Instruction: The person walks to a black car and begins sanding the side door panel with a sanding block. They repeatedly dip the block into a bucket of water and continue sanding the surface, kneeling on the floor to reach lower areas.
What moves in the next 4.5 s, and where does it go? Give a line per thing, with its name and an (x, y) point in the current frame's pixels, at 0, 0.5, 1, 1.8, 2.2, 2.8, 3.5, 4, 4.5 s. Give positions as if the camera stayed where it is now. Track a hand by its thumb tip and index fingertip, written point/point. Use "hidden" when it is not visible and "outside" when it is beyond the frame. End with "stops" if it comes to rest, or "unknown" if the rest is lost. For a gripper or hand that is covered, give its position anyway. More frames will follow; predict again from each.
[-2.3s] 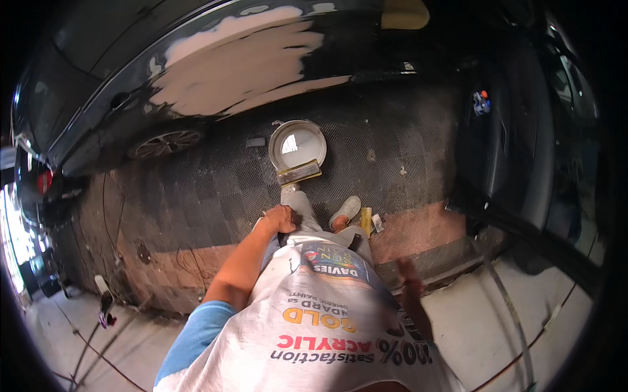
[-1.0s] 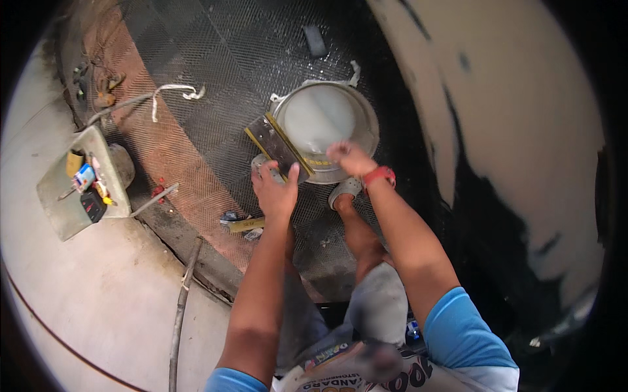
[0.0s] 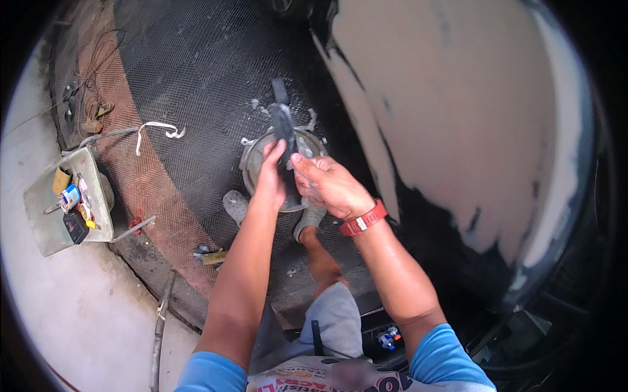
long black sanding block: (285, 147) (414, 106) (409, 178) (418, 269) (423, 269) (404, 147) (425, 132) (429, 99) (430, 126)
left hand: (281, 140)/(285, 137) (424, 95)/(388, 75) (376, 149)/(386, 131) (402, 230)/(374, 175) (403, 229)/(385, 181) (411, 135)/(377, 115) (426, 147)/(408, 125) (423, 114)/(407, 82) (425, 141)/(411, 110)

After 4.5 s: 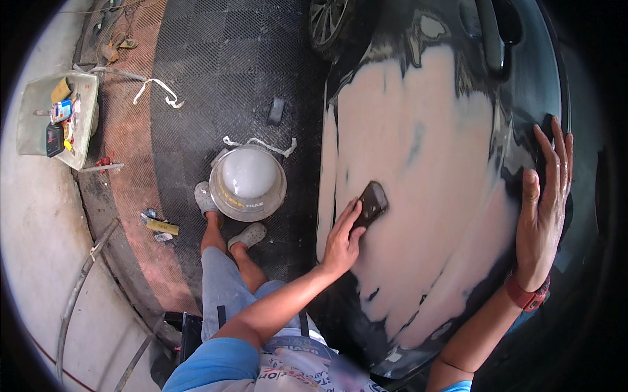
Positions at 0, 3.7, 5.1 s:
long black sanding block: (366, 212) (360, 219) (351, 250)
left hand: (361, 219)/(360, 192) (360, 229)/(351, 205) (348, 259)/(343, 239)

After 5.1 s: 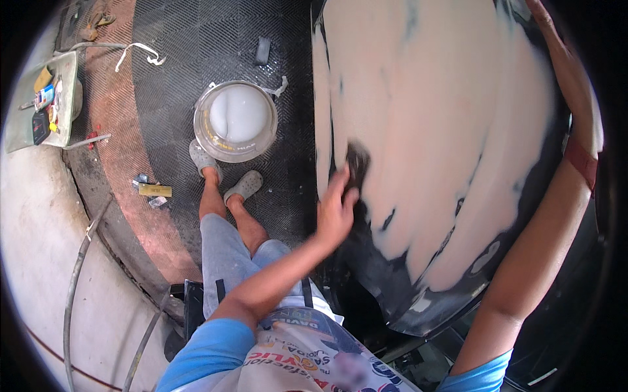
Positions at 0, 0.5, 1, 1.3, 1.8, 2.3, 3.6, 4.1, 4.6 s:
long black sanding block: (354, 176) (343, 146) (333, 78) (366, 112) (378, 99) (381, 89) (328, 44) (332, 79) (336, 110)
left hand: (352, 188)/(344, 163) (342, 160)/(333, 138) (336, 84)/(324, 64) (363, 119)/(354, 89) (380, 108)/(367, 73) (387, 93)/(370, 58) (333, 41)/(320, 29) (331, 79)/(319, 62) (336, 107)/(326, 90)

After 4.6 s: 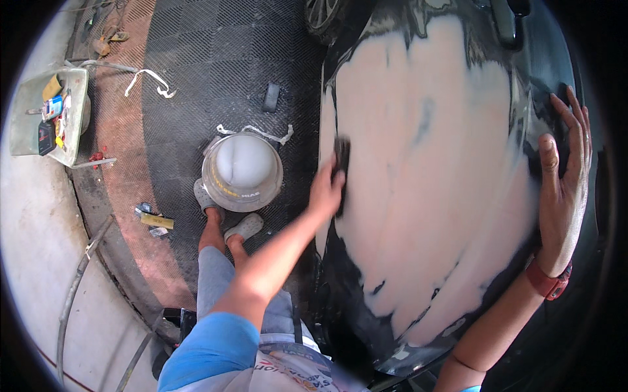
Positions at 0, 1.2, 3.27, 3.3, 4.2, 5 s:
long black sanding block: (339, 174) (355, 82) (262, 230) (235, 237) (192, 292) (235, 172)
left hand: (339, 171)/(331, 153) (361, 89)/(346, 63) (263, 238)/(247, 213) (249, 246)/(232, 223) (195, 304)/(180, 283) (244, 166)/(235, 151)
right hand: (541, 134)/(556, 94) (537, 128)/(554, 86) (534, 123)/(559, 105) (520, 113)/(548, 90) (342, 202)/(381, 172) (267, 174)/(283, 165)

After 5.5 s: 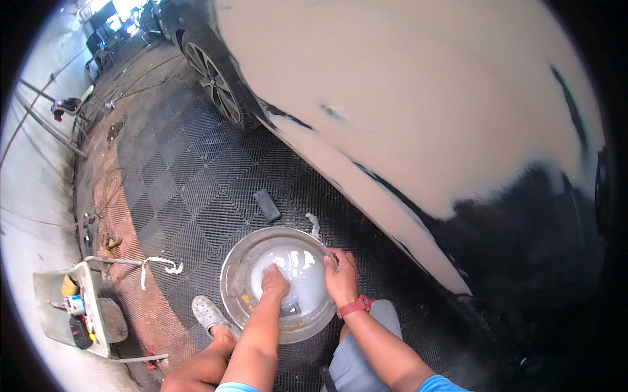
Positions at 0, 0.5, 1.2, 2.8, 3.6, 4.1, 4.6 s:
long black sanding block: (286, 298) (273, 292) (282, 303) (320, 317) (355, 287) (329, 286) (349, 299)
translucent plastic bucket with white cord: (280, 284) (285, 286) (304, 294) (341, 304) stops
left hand: (293, 281)/(278, 269) (278, 278)/(266, 277) (284, 284)/(281, 285) (327, 306)/(316, 291) (346, 257)/(323, 245) (411, 130)/(346, 110) (431, 198)/(386, 185)
right hand: (332, 260)/(335, 253) (315, 255)/(318, 248) (336, 268)/(340, 260) (371, 128)/(375, 125) (360, 316)/(366, 290) (361, 325)/(362, 307) (361, 325)/(362, 303)

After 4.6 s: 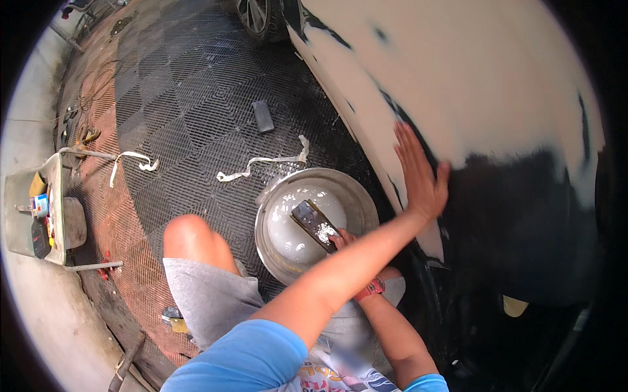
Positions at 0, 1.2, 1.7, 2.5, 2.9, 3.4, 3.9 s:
long black sanding block: (320, 227) (330, 238) (314, 221) (320, 228) (333, 241) (320, 221) (316, 229)
left hand: (439, 148)/(399, 119) (352, 41)/(325, 38) (386, 91)/(351, 73) (343, 53)/(317, 45) (375, 86)/(341, 72) (420, 170)/(386, 140) (320, 230)/(300, 230)
right hand: (326, 259)/(332, 235) (332, 258)/(335, 239) (332, 258)/(336, 240) (331, 257)/(334, 239) (332, 256)/(335, 238) (326, 252)/(333, 236) (315, 265)/(325, 246)

